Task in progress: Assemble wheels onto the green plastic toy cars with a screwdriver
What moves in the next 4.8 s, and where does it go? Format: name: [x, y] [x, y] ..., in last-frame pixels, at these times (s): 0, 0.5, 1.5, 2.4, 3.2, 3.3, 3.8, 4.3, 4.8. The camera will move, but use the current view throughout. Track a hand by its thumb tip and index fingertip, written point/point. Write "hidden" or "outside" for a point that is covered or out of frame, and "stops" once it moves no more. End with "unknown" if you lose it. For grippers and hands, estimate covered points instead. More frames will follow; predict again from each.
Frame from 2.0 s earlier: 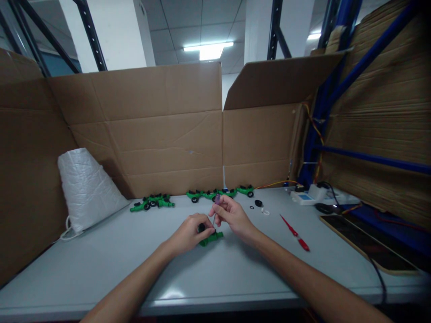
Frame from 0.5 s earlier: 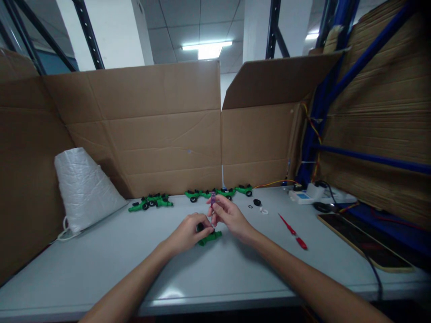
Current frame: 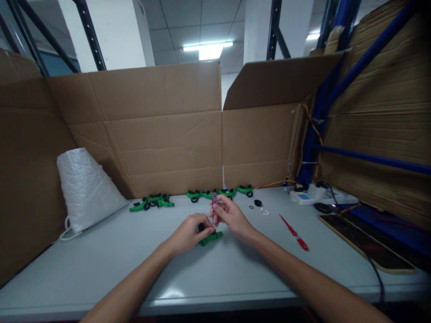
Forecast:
right hand: [213, 205]/[212, 206] [213, 206]/[215, 209] [213, 205]/[210, 209] [212, 209]/[212, 211] [211, 208]/[209, 211] [211, 207]/[208, 211] [212, 206]/[210, 215] stops

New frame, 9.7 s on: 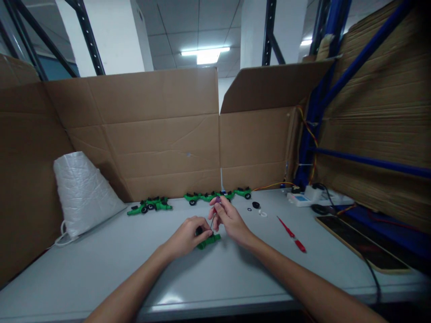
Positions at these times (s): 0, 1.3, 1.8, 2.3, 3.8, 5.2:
right hand: [215, 204]/[212, 207] [211, 209]/[210, 212] [209, 210]/[210, 215] [208, 212]/[211, 216] [209, 211]/[214, 215] [219, 202]/[211, 201]

